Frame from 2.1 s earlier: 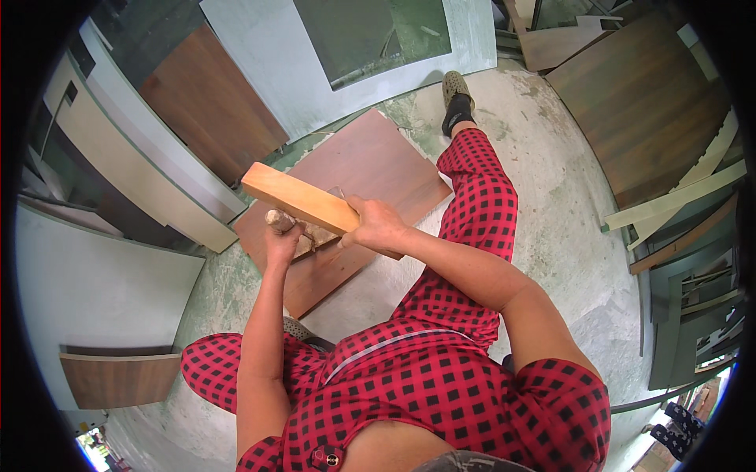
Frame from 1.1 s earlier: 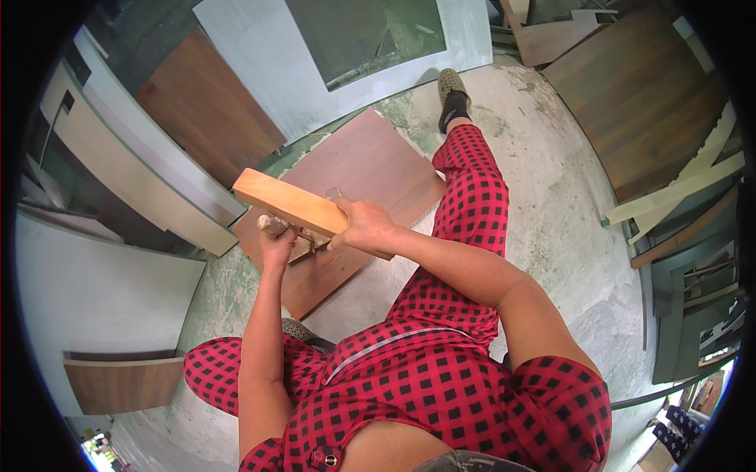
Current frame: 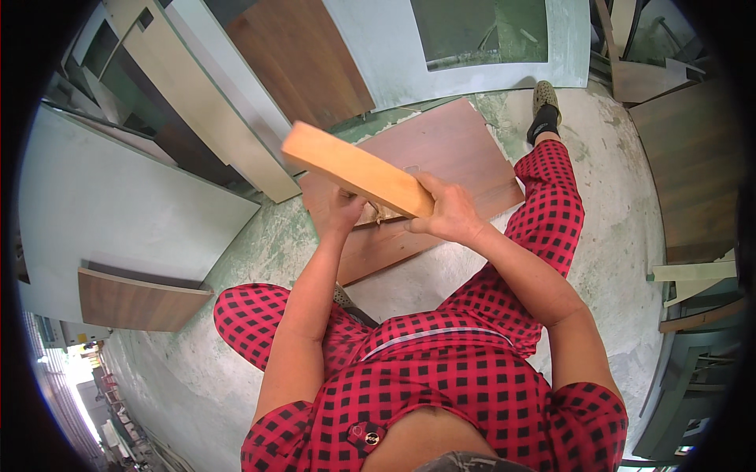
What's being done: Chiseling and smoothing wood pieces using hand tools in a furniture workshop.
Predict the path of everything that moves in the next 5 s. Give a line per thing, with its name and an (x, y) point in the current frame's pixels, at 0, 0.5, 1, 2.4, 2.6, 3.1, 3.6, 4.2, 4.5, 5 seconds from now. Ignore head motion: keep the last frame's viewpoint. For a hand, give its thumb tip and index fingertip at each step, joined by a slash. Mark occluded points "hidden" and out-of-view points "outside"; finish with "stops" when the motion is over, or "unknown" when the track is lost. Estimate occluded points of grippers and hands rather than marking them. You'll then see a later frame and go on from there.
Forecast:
long orange wooden block mallet: (376, 179) (370, 163) (394, 163) (389, 163) (387, 158) (375, 181) (384, 172) (370, 181) (370, 177) (378, 177)
right hand: (412, 224)/(416, 186) (408, 218)/(411, 170) (416, 212)/(424, 175) (417, 212)/(424, 177) (415, 208)/(425, 171) (416, 222)/(414, 176) (417, 218)/(422, 176) (413, 221)/(412, 170) (413, 224)/(412, 171) (416, 221)/(417, 179)

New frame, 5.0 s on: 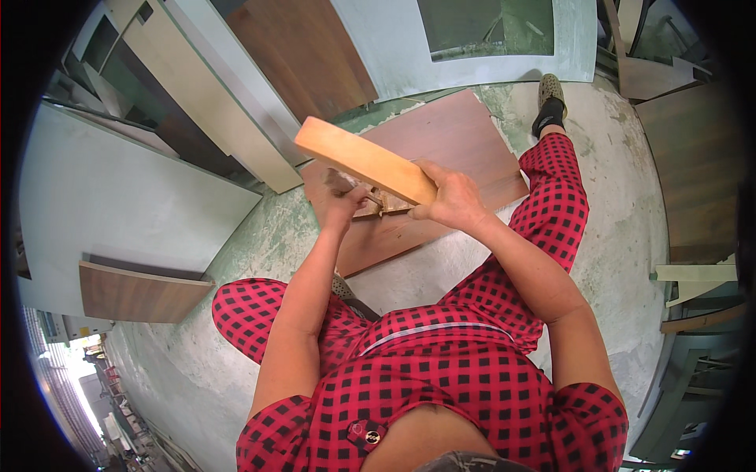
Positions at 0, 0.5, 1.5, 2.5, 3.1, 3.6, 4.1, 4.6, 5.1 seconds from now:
long orange wooden block mallet: (379, 168) (377, 173) (381, 160) (398, 152) (388, 139) (373, 165) (398, 142) (380, 181) (389, 162)
wooden-handled chisel: (351, 189) (357, 194) (359, 191) (352, 190) (358, 185) (365, 195) (350, 187) (360, 196) (360, 187)
left hand: (363, 187)/(358, 180) (376, 192)/(372, 184) (375, 195)/(369, 189) (367, 193)/(362, 186) (374, 190)/(369, 182) (380, 187)/(375, 175) (365, 189)/(357, 181) (375, 191)/(371, 174) (374, 195)/(371, 193)
right hand: (418, 213)/(419, 170) (419, 211)/(418, 165) (419, 204)/(421, 161) (423, 202)/(428, 167) (422, 201)/(428, 151) (422, 215)/(418, 164) (429, 197)/(436, 158) (423, 218)/(419, 172) (423, 208)/(425, 171)

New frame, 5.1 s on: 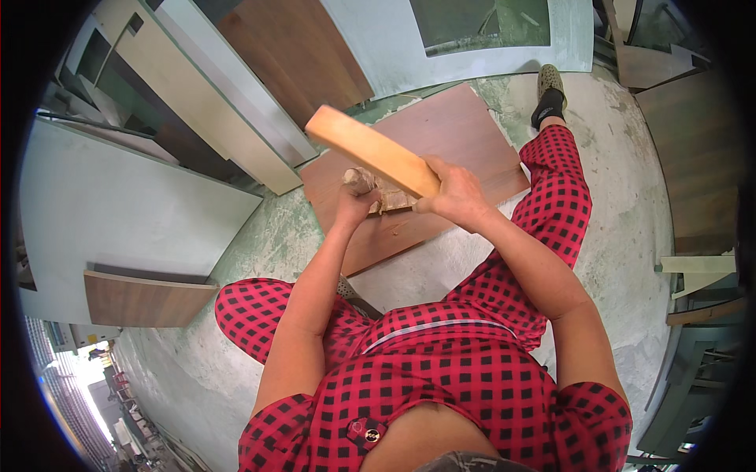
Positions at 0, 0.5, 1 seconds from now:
long orange wooden block mallet: (387, 160) (411, 136) (385, 145)
right hand: (422, 206)/(424, 168) (422, 183)/(431, 156) (422, 202)/(425, 152)

